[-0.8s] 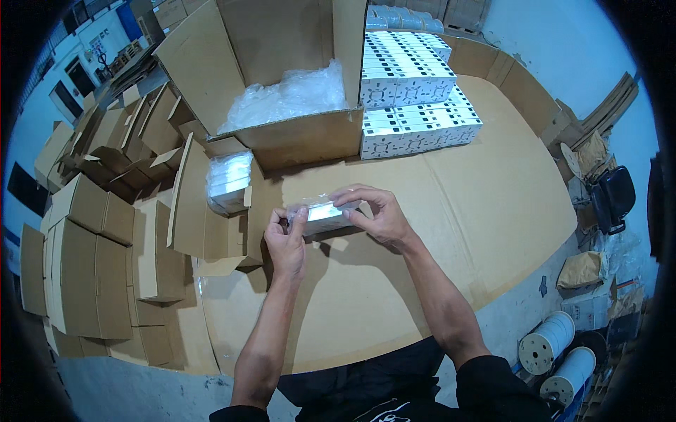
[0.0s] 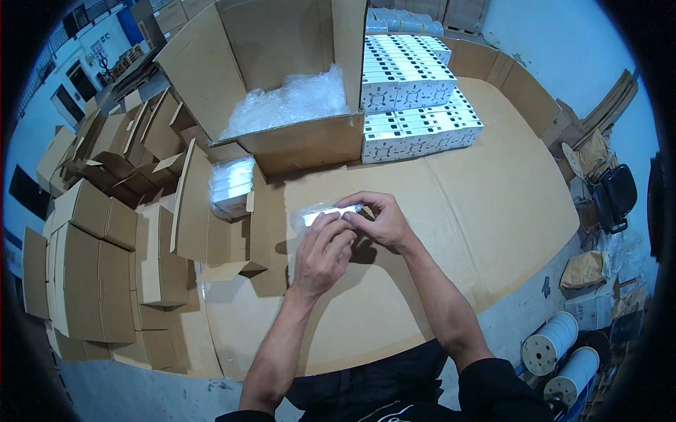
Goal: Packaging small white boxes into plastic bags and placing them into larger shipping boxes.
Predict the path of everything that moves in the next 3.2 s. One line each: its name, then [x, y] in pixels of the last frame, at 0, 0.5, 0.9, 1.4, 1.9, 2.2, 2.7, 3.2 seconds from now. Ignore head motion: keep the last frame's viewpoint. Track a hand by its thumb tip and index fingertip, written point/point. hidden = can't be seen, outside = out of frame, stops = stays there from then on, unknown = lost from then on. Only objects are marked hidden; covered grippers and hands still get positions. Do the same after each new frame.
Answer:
small white box in clear plastic bag: [330, 216] [333, 220] [332, 219] [332, 218] [331, 194] [279, 168] [240, 200] [245, 213]
left hand: [345, 244]/[349, 235] [326, 227]/[318, 209] [327, 224]/[319, 207] [327, 226]/[320, 211] [341, 277]/[311, 249] [346, 278]/[317, 249] [349, 275]/[322, 248] [349, 274]/[321, 246]
right hand: [346, 215]/[339, 207] [347, 214]/[340, 207] [352, 213]/[343, 199] [352, 215]/[344, 201] [351, 196]/[349, 183] [304, 178]/[302, 161] [266, 193]/[255, 178] [262, 204]/[251, 193]

